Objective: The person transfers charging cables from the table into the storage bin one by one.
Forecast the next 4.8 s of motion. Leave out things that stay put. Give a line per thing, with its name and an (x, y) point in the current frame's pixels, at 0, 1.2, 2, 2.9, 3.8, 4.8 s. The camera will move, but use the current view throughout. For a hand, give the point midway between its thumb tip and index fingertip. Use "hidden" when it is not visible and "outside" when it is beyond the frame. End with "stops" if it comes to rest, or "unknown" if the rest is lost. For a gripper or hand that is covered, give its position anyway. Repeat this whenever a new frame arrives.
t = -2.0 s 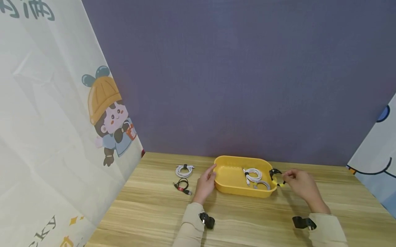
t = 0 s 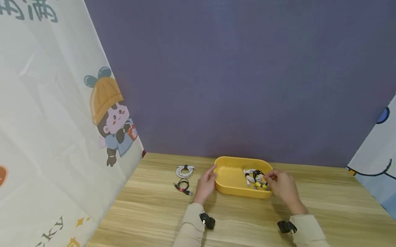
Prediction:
black coiled cable with yellow tie: (259, 178) (247, 181) (242, 181) (243, 184) (248, 179) (248, 179)
right hand: (268, 179) (256, 184) (251, 184) (254, 188) (260, 176) (279, 169)

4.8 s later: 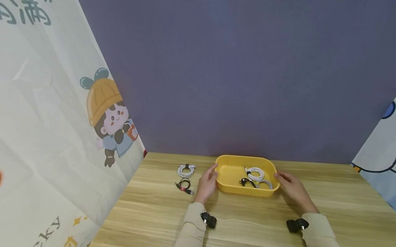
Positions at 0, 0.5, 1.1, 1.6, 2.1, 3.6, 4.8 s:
left hand: (219, 169) (217, 169) (217, 169) (214, 167) (199, 166) (182, 184) (183, 183)

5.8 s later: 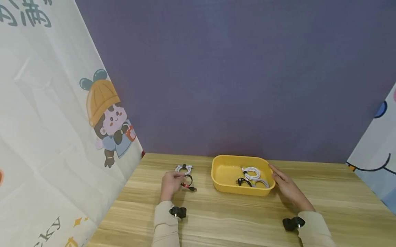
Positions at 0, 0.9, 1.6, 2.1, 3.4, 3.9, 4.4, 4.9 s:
black coiled cable with red tie: (187, 183) (192, 179) (193, 174) (194, 172) (196, 168) (197, 168) (203, 168) (208, 170)
left hand: (187, 178) (192, 175) (192, 171) (192, 169) (194, 166) (196, 165) (201, 166) (207, 167)

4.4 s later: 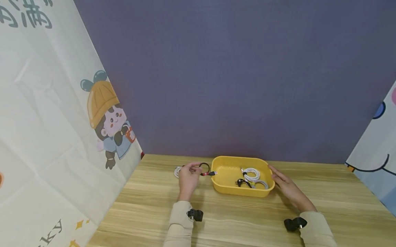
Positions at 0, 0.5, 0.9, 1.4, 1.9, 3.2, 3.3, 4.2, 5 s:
black coiled cable with red tie: (204, 169) (210, 171) (213, 172) (217, 174) (221, 175) (226, 184) (226, 184) (230, 184) (227, 186)
left hand: (203, 167) (209, 168) (212, 168) (217, 169) (221, 171) (226, 181) (225, 183) (230, 182) (225, 181)

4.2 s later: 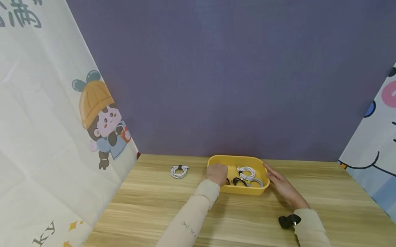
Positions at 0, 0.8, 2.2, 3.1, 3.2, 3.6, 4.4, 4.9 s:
left hand: (226, 180) (221, 178) (189, 171) (183, 178) (183, 178) (183, 179) (184, 180) (182, 183)

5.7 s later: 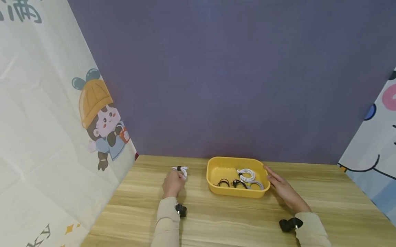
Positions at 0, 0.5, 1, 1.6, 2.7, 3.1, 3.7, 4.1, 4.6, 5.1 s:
white coiled cable with black tie: (180, 172) (180, 170) (182, 169) (184, 167) (189, 165) (191, 165) (194, 164) (197, 164) (200, 163) (205, 164)
left hand: (182, 183) (185, 179) (186, 177) (188, 175) (193, 173) (194, 172) (198, 171) (201, 171) (204, 171) (209, 171)

